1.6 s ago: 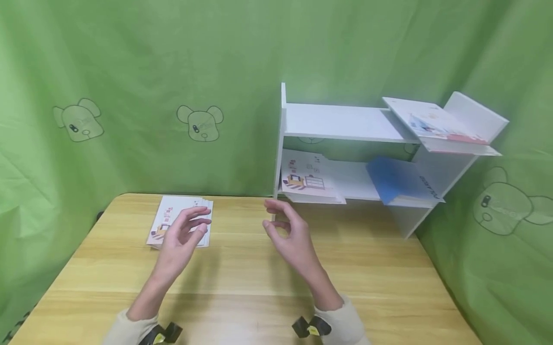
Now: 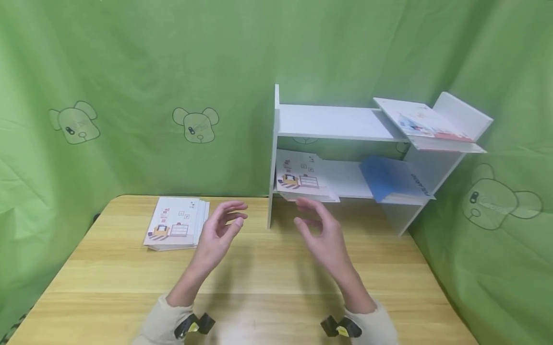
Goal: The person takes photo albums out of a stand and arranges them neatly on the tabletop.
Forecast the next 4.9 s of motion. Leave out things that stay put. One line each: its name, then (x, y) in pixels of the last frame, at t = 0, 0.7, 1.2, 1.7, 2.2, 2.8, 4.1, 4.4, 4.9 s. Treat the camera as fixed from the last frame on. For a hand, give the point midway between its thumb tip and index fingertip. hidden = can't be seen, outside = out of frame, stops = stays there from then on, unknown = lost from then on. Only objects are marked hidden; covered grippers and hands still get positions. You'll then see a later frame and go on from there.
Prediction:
left hand: (257, 211) (272, 208) (282, 209) (293, 209) (302, 208) (315, 207) (345, 195) (354, 191) (367, 185)
right hand: (310, 210) (327, 211) (335, 212) (344, 213) (352, 212) (362, 211) (395, 207) (409, 203) (422, 197)

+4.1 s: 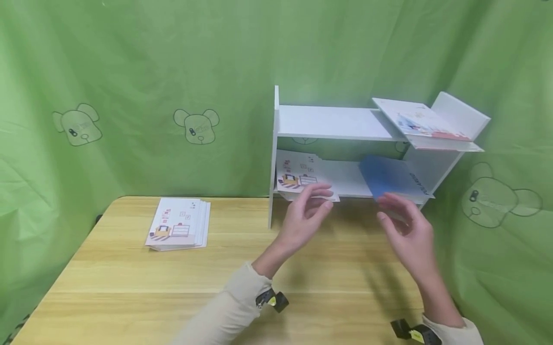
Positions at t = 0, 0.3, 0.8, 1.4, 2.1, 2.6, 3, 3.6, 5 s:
left hand: (344, 194) (353, 190) (366, 184) (377, 178) (387, 172) (389, 168) (390, 167) (396, 159) (422, 138)
right hand: (394, 205) (407, 202) (420, 195) (434, 189) (446, 183) (456, 181) (466, 177) (474, 170) (484, 153)

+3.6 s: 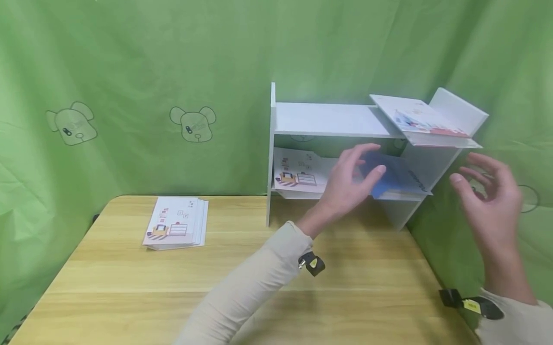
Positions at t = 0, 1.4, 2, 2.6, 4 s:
left hand: (394, 157) (420, 135) (424, 131) (425, 133) (419, 137)
right hand: (473, 167) (482, 150) (489, 137) (483, 136) (476, 134)

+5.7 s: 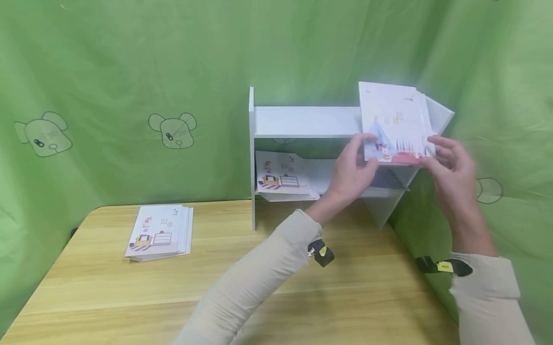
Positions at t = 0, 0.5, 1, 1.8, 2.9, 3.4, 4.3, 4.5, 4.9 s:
stack of white photo albums with blue tent cover: (396, 124) (392, 137) (391, 143) (388, 151) (374, 164) (372, 169) (365, 174) (362, 175) (355, 177)
left hand: (387, 149) (383, 153) (380, 157) (375, 169) (359, 183) (355, 189) (346, 196) (343, 197) (337, 198)
right hand: (435, 148) (432, 153) (429, 161) (424, 169) (411, 183) (409, 189) (400, 194) (398, 195) (392, 196)

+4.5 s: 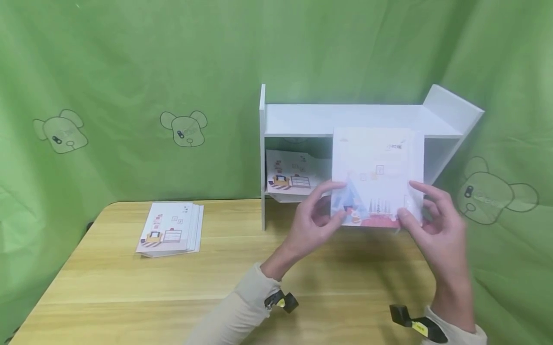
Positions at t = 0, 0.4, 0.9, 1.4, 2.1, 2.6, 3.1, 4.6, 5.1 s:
stack of white photo albums with blue tent cover: (378, 177) (370, 179) (359, 181) (350, 184) (336, 186) (327, 189) (316, 192) (292, 197) (286, 197)
left hand: (356, 200) (350, 202) (341, 204) (333, 207) (320, 210) (312, 211) (300, 214) (275, 217) (268, 216)
right hand: (417, 200) (410, 201) (401, 202) (392, 203) (377, 205) (368, 206) (356, 208) (331, 212) (323, 212)

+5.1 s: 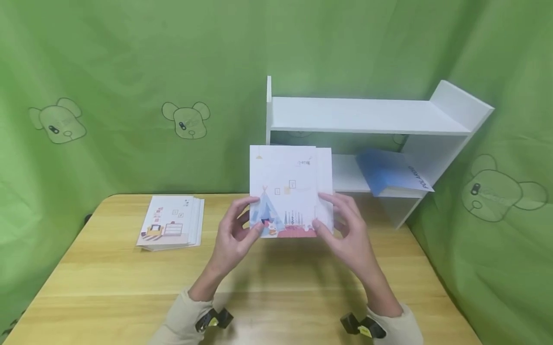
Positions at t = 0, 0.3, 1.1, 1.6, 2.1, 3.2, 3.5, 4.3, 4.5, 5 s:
stack of white photo albums with blue tent cover: (291, 192) (287, 190) (272, 186) (263, 184) (256, 183) (240, 188) (235, 188) (225, 189) (223, 189) (220, 189)
left hand: (273, 211) (268, 210) (254, 206) (245, 205) (237, 203) (222, 206) (218, 207) (208, 207) (207, 206) (204, 205)
right hand: (329, 208) (325, 206) (310, 201) (302, 200) (295, 200) (278, 205) (274, 205) (263, 206) (261, 206) (258, 205)

